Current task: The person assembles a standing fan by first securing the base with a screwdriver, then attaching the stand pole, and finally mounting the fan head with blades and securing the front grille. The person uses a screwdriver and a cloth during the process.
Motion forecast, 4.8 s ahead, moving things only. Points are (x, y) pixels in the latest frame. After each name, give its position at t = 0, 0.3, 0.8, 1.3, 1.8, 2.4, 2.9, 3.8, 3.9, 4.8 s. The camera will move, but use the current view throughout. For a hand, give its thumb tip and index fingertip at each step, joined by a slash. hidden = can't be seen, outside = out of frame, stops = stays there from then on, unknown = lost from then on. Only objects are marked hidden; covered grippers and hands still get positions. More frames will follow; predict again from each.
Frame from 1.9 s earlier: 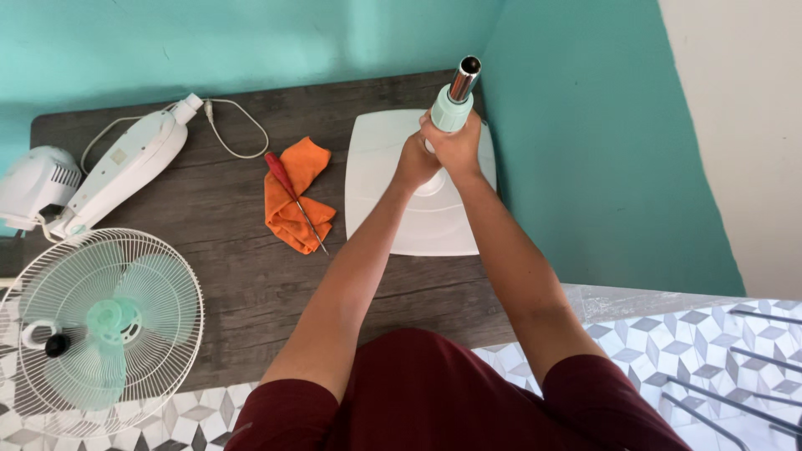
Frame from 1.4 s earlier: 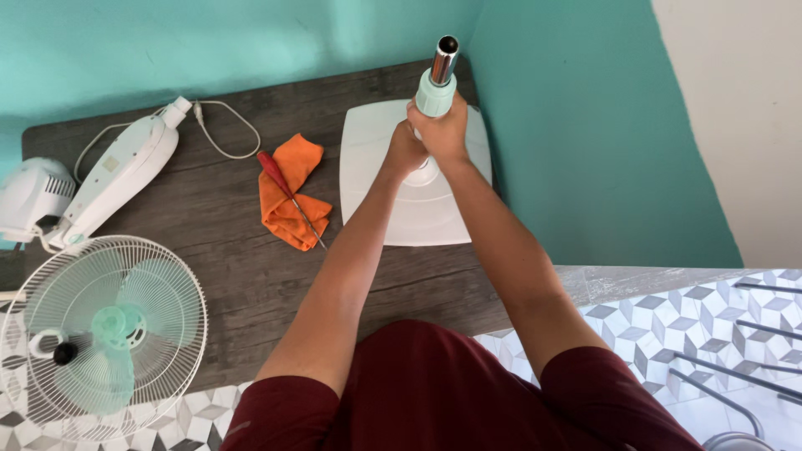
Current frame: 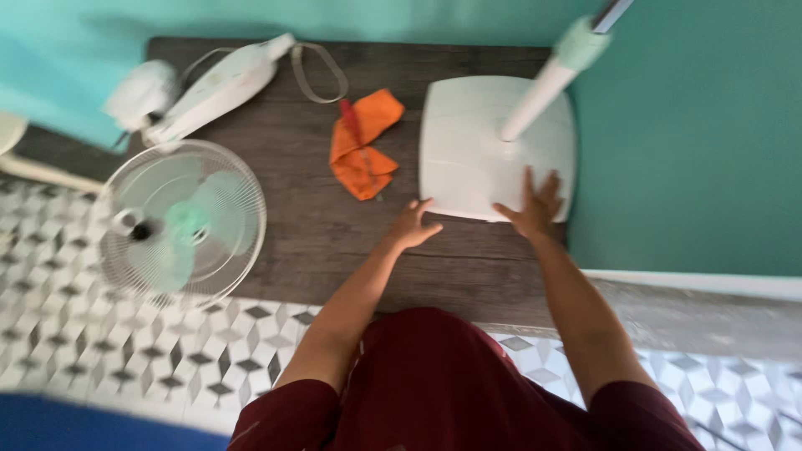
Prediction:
white wire fan grille: (183, 224) (183, 224) (183, 224) (183, 224) (195, 220) (246, 213) (288, 203) (309, 202) stops
translucent green fan blade: (187, 219) (187, 219) (187, 219) (187, 219) (199, 213) (254, 207) (298, 195) (321, 195) (321, 193) (331, 197)
white plastic lock ring: (127, 222) (127, 222) (127, 222) (127, 222) (142, 217) (189, 212) (228, 205) (249, 207) (250, 206) (246, 196)
black blade cap: (140, 232) (140, 232) (140, 232) (140, 232) (163, 227) (223, 221) (272, 213) (300, 217) (300, 216) (316, 214)
left hand: (439, 228)/(429, 196) (378, 263)/(366, 239) (321, 265)/(316, 249) (184, 253)/(178, 248) (148, 266)/(125, 254) (194, 262)/(183, 251) (244, 257)/(232, 246) (254, 249)/(261, 249) (254, 249)/(260, 251) (189, 194)/(200, 196)
right hand: (492, 207)/(530, 166) (491, 212)/(532, 173) (398, 221)/(417, 187) (289, 248)/(303, 221) (284, 237)/(292, 228) (350, 235)/(350, 224) (388, 230)/(392, 220) (400, 227)/(415, 213) (398, 228)/(412, 213) (367, 260)/(388, 261)

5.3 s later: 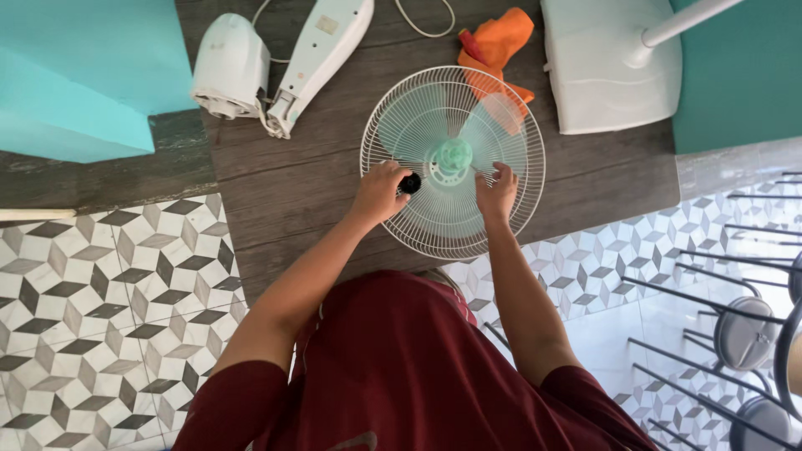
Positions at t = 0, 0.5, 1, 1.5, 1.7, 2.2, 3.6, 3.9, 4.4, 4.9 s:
translucent green fan blade: (455, 155) (447, 150) (462, 145) (477, 143) (500, 136) (554, 110) (528, 31) stops
white plastic lock ring: (400, 178) (403, 181) (406, 183) (413, 188) (415, 190) (413, 192) (394, 203) (451, 173) (510, 165) (526, 137)
left hand: (408, 197)/(407, 173) (406, 183)/(412, 170) (403, 186)/(405, 174) (421, 194)/(407, 179) (423, 196)/(408, 177) (425, 197)/(405, 176) (407, 200)/(390, 186) (458, 186)/(445, 152) (521, 195)/(506, 151) (427, 182)/(422, 156)
right hand: (478, 178)/(496, 165) (470, 190)/(469, 181) (488, 186)/(483, 171) (508, 180)/(505, 168) (527, 178)/(524, 167) (573, 153)/(571, 142) (573, 48)/(580, 38) (559, 94)/(555, 83) (508, 165)/(501, 158) (529, 139)/(533, 122)

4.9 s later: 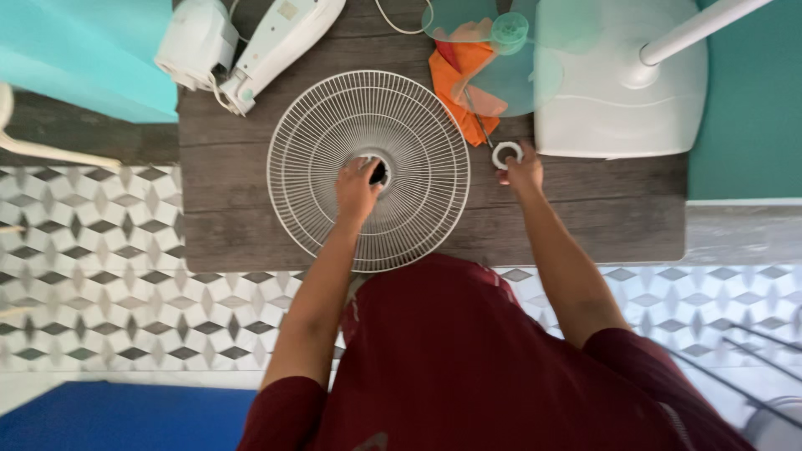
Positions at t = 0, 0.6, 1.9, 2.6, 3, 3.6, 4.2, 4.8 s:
white wire fan grille: (368, 170) (368, 170) (368, 170) (313, 176) (314, 169) (332, 161) (367, 168) (379, 167)
black blade cap: (377, 172) (442, 188) hidden (549, 169) stops
white fan motor with neck and cord: (242, 63) (242, 63) (242, 63) (242, 63) (242, 63) (237, 70) (227, 128) (243, 155)
left hand: (381, 188)/(375, 160) (448, 205)/(446, 167) (332, 219)/(323, 206) (191, 154)/(192, 152) (163, 36)/(173, 54) (214, 69)/(223, 81) (204, 146)/(235, 147) (224, 184)/(267, 168)
right hand: (510, 158)/(521, 139) (457, 190)/(451, 179) (510, 159)/(515, 150) (325, 240)/(326, 216) (306, 223)/(317, 201) (309, 234)/(318, 202) (324, 229)/(336, 199) (368, 224)/(375, 202)

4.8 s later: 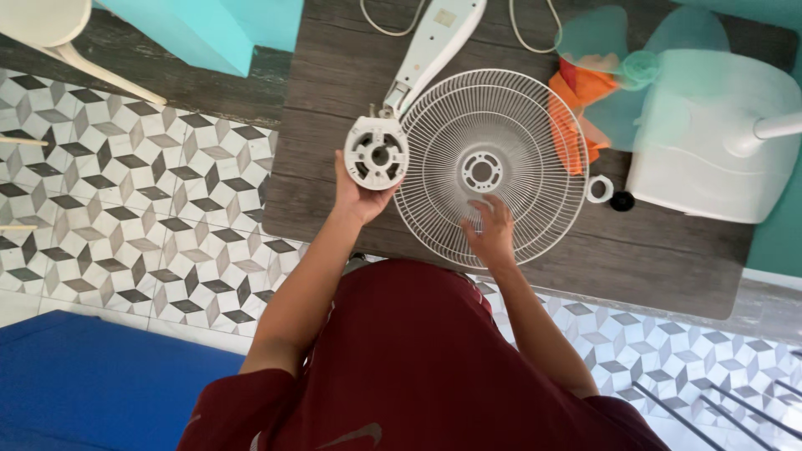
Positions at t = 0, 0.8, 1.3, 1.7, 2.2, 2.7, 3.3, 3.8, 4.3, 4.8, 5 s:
white wire fan grille: (487, 169) (492, 175) (496, 174) (542, 176) (431, 132) (391, 144) (394, 150) (392, 155) (394, 160) (492, 174) (499, 174)
white fan motor with neck and cord: (386, 129) (390, 124) (392, 127) (389, 127) (399, 134) (407, 135) (408, 134) (404, 133) (401, 135) (485, 154) (500, 150)
left hand: (335, 152)/(379, 146) (340, 152)/(384, 155) (339, 154)/(388, 165) (340, 154)/(388, 167) (360, 150)/(401, 161) (370, 156)/(402, 153) (366, 154)/(400, 152) (366, 156)/(399, 151) (337, 157)/(371, 152) (446, 159)/(480, 165) (461, 155)/(495, 160)
right hand: (462, 222)/(472, 202) (552, 229)/(585, 223) (561, 231)/(559, 226) (621, 244)/(615, 239) (538, 197)/(525, 189) (505, 199)/(495, 189) (496, 203)/(492, 192) (470, 177)/(455, 169) (439, 175)/(421, 165) (530, 180)/(503, 169) (535, 186)/(507, 178)

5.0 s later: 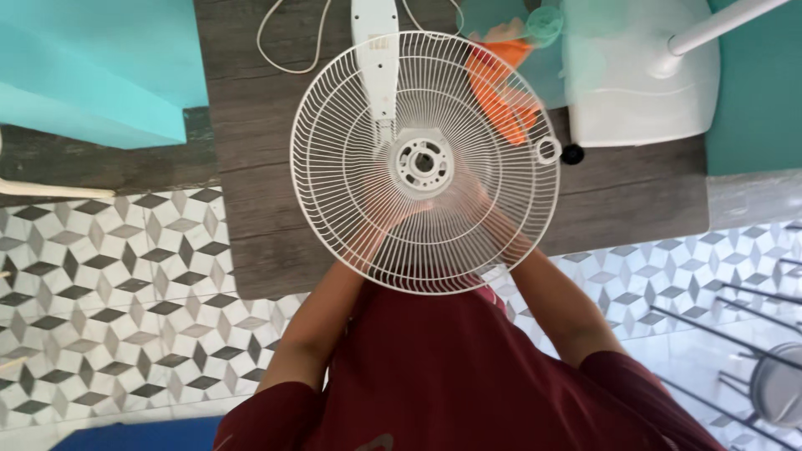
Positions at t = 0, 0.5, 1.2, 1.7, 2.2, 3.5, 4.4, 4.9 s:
white wire fan grille: (425, 163) (422, 164) (412, 174) (424, 164) (422, 165) (409, 163) (393, 161) (415, 158)
white fan motor with neck and cord: (407, 142) (404, 144) (400, 149) (409, 137) (407, 139) (401, 139) (389, 133) (411, 134)
left hand: (381, 158)/(417, 151) (372, 164)/(405, 150) (364, 171)/(398, 154) (357, 173)/(392, 153) (364, 168)/(401, 149) (348, 173)/(387, 151) (355, 175)/(388, 151) (387, 164)/(412, 151)
right hand: (459, 164)/(435, 163) (571, 132)/(507, 139) (521, 202)/(513, 161) (535, 209)/(526, 166) (522, 227)/(523, 186) (502, 207)/(534, 165) (397, 232)/(395, 174) (569, 149)/(559, 131)

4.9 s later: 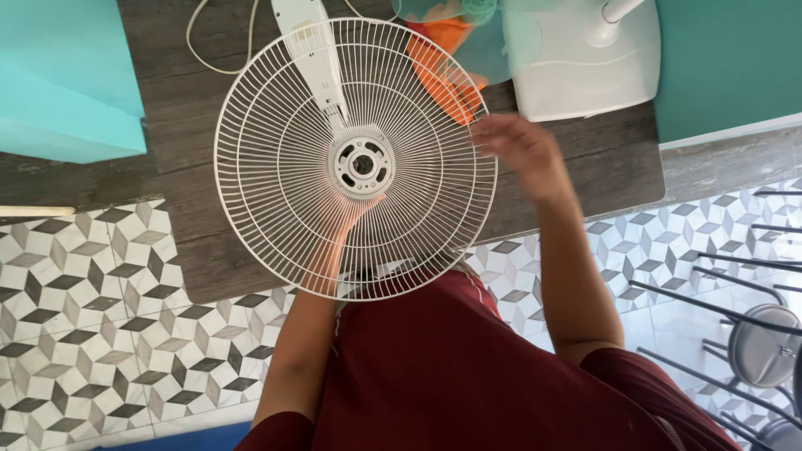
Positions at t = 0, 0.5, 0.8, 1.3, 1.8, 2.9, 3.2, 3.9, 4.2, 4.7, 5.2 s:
white plastic lock ring: (488, 129) (488, 129) (490, 127) (496, 137) (499, 140) (391, 189) (389, 190) (355, 172) (331, 180) (338, 176) (339, 174)
white fan motor with neck and cord: (351, 138) (347, 134) (343, 137) (342, 138) (343, 139) (330, 142) (332, 142) (334, 137) (336, 136) (335, 136) hidden
left hand: (328, 171)/(355, 154) (340, 172)/(357, 150) (343, 178)/(352, 152) (348, 187)/(341, 153) (361, 190)/(347, 150) (365, 211)/(342, 160) (359, 208)/(344, 160) (362, 205)/(342, 155) stops
right hand: (495, 141)/(485, 123) (508, 148)/(512, 132) (482, 139)/(496, 108) (488, 147)/(502, 125) (490, 154)/(510, 113) (388, 202)/(395, 162) (386, 205)/(397, 159) (365, 185)/(360, 136) (352, 197)/(330, 153) (356, 195)/(339, 151) (341, 194)/(355, 151)

